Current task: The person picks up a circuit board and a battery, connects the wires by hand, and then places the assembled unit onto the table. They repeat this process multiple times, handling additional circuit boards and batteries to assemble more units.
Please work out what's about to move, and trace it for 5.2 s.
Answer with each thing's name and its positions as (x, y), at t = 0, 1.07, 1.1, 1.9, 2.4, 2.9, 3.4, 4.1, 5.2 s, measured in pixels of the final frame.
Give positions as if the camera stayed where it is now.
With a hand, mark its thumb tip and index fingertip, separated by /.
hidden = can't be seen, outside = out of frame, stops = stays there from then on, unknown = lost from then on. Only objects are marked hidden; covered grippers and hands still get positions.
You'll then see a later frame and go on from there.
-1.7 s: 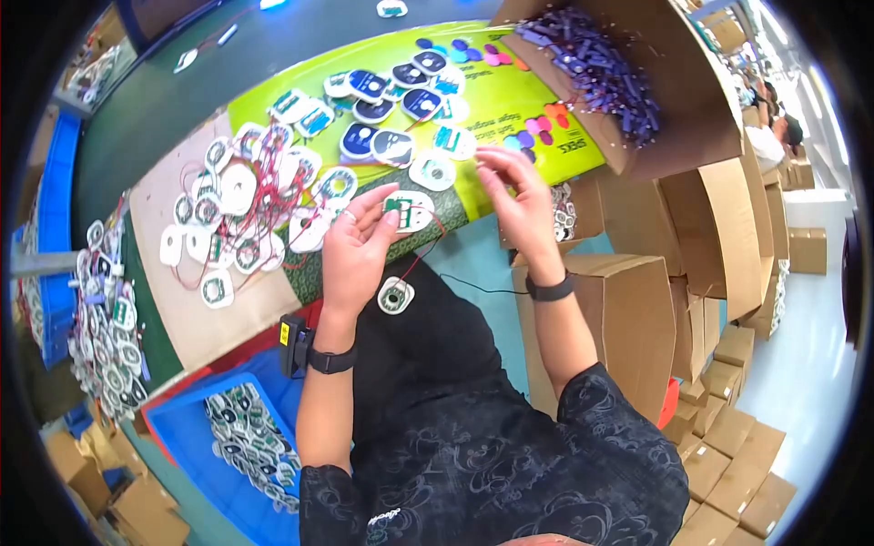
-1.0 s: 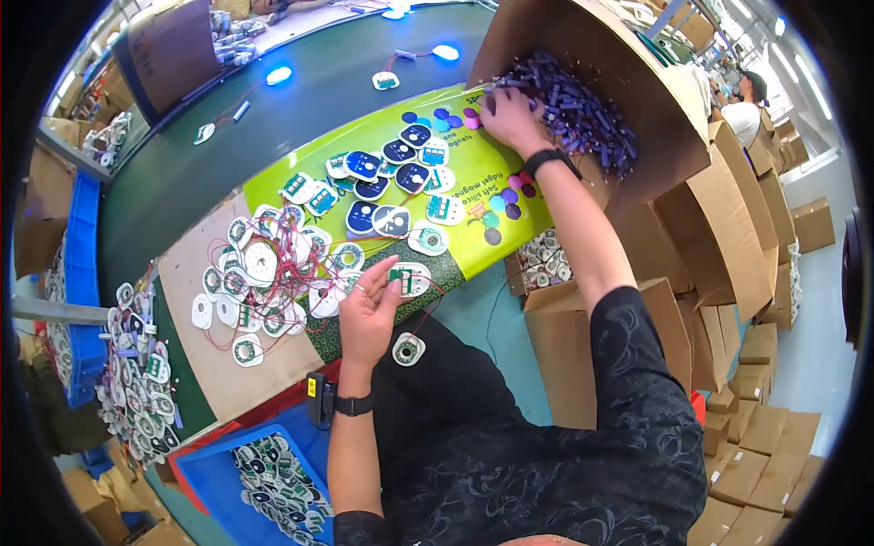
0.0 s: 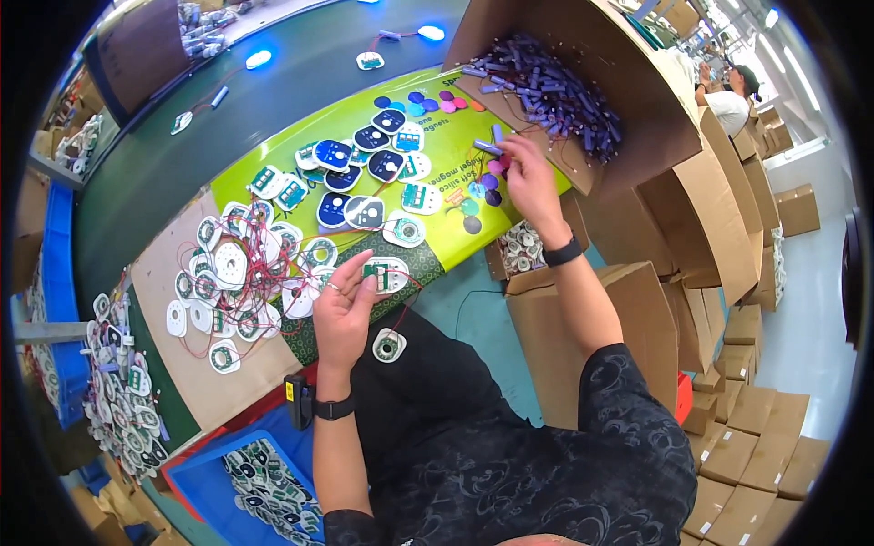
purple battery with wire: hidden hidden hidden hidden hidden (490, 88) (490, 88) (488, 87) (434, 308)
right hand: (513, 164)/(500, 146) (517, 131)/(509, 124) (519, 133)/(513, 128) (507, 135)/(510, 129) (502, 118)/(502, 118) (532, 114)/(533, 109) (508, 104)/(504, 100) (498, 87)/(510, 92) (417, 274)/(414, 264)

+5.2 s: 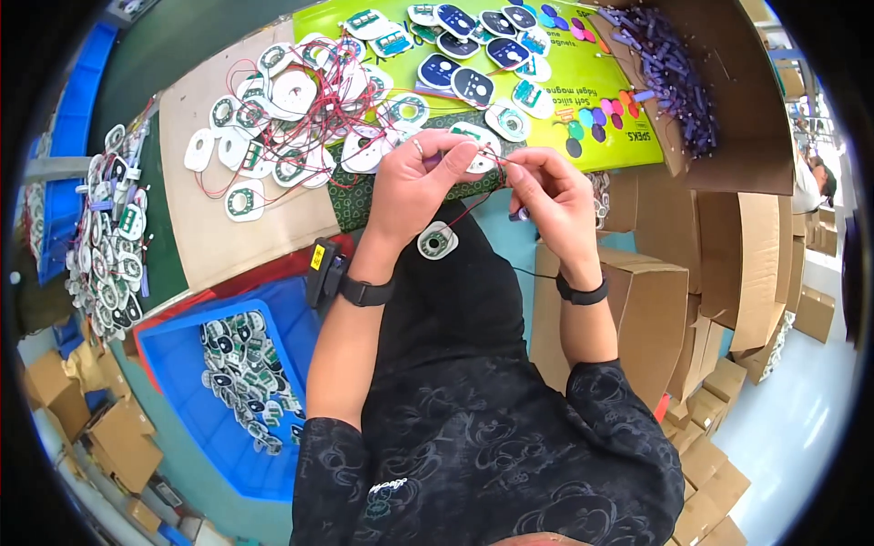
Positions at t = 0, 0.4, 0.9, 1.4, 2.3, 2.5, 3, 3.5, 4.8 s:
white housing with green circuit board: (474, 145) (466, 154) (466, 151) (462, 138) (454, 133) (454, 135) (451, 135) (451, 131) outside
white LED ring module with red wire: (437, 242) (434, 243) (433, 242) (434, 242) (433, 242) (431, 242) (433, 243) (433, 246) outside
purple battery with wire: (519, 214) hidden hidden hidden hidden hidden hidden hidden outside
left hand: (463, 146)/(476, 140) (467, 153)/(475, 153) (462, 146)/(471, 143) (448, 141)/(452, 111) (444, 139)/(444, 110) (443, 140)/(443, 111) (442, 140)/(438, 112) (442, 138)/(435, 109) outside
right hand: (512, 173)/(508, 162) (485, 161)/(488, 148) (486, 157)/(489, 146) (476, 158)/(482, 145) (472, 153)/(471, 143) (472, 154)/(468, 145) (471, 150)/(469, 141) (469, 152)/(470, 140) (543, 107)/(543, 102)

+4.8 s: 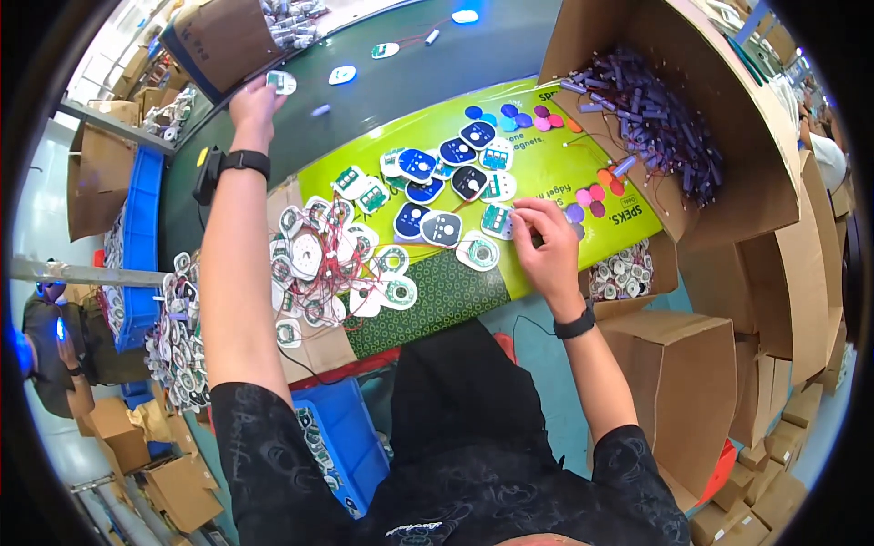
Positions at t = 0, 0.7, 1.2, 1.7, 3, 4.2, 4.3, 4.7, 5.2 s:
white housing with green circuit board: (280, 83) (280, 129) (280, 129) (280, 129) (280, 129) hidden hidden hidden hidden
white housing with green circuit board: hidden hidden hidden (478, 151) (416, 300) (414, 292) stops
left hand: (274, 85)/(272, 75) (235, 257)/(231, 239) (302, 306)/(282, 286) (299, 308)/(282, 287) (407, 302)/(409, 276) (404, 300)/(401, 269) stops
right hand: (516, 220)/(516, 214) (548, 209)/(548, 202) (522, 197)/(523, 182) (485, 161)/(486, 139) (572, 142)/(572, 134) (434, 305)/(432, 297) (431, 304)/(431, 296) (429, 304)/(427, 297) (426, 302)/(423, 297)

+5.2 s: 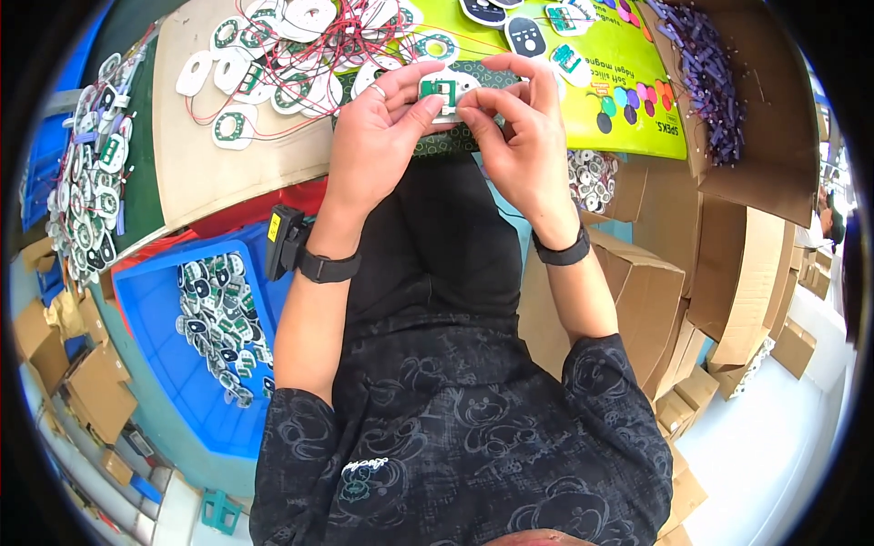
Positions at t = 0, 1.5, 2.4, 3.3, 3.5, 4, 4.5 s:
purple battery with wire: hidden (448, 258) (428, 263) hidden hidden hidden hidden
white housing with green circuit board: (448, 96) (430, 236) (444, 239) (440, 241) (446, 242) stops
left hand: (438, 96)/(440, 64) (418, 236)/(426, 210) (433, 241)/(442, 215) (430, 242)/(440, 220) (438, 243)/(449, 218) stops
right hand: (468, 113)/(470, 104) (501, 68)/(488, 57) (431, 39)/(429, 15) (403, 2)/outside outside outside (429, 11)/outside

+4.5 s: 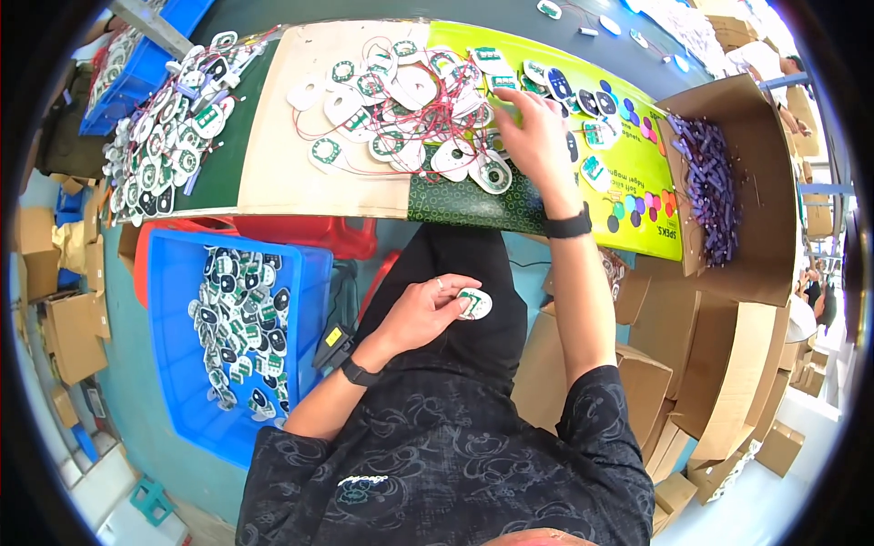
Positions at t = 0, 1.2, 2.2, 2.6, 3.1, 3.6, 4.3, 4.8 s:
purple battery with wire: hidden hidden (504, 236) (501, 239) (500, 238) (539, 171) (608, 40) (495, 2)
white housing with green circuit board: (472, 303) (533, 178) (517, 179) (515, 180) (513, 177) (544, 208) (500, 26) outside
white LED ring module with red wire: hidden hidden hidden (526, 245) (528, 245) (554, 194) (599, 95) (537, 5)
left hand: (467, 301)/(478, 286) (525, 182)/(530, 173) (510, 173)/(514, 156) (511, 179)/(512, 160) (508, 178)/(512, 161) (532, 208)/(542, 183) outside outside
right hand: (501, 112)/(500, 94) (549, 188)/(543, 205) (533, 189)/(537, 182) (532, 185)/(534, 178) (526, 181)/(528, 174) (599, 185)/(596, 175) (624, 191)/(626, 184) (617, 191)/(622, 183)

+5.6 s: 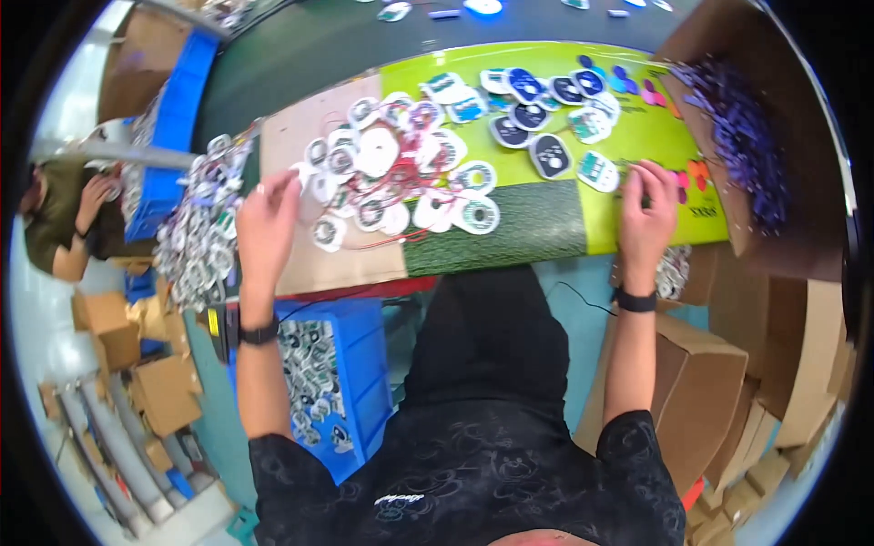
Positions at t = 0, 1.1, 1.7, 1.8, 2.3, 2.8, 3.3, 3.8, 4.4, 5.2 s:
white housing with green circuit board: hidden (462, 261) (427, 344) (414, 344) (412, 328) (429, 343) (440, 269) (458, 291) (472, 291) (495, 215)
white LED ring module with red wire: (328, 233) (328, 233) (328, 233) (336, 246) (389, 303) (495, 308) (494, 292) hidden hidden hidden
left hand: (295, 185)/(295, 175) (458, 257)/(481, 236) (436, 341)/(441, 331) (424, 342)/(431, 335) (400, 302)/(415, 295) (447, 331)/(453, 317) (450, 237)/(462, 231) (485, 271)/(497, 259) (494, 266)/(503, 264) (482, 209)/(492, 187)
right hand: (636, 176)/(638, 168) (645, 172)/(641, 164) (391, 263)/(368, 249) (402, 275)/(375, 263) (447, 316)/(426, 308) (502, 244)/(487, 244) (518, 250)/(504, 245) (507, 275)/(507, 259) (510, 280)/(511, 267) (518, 223)/(522, 213)

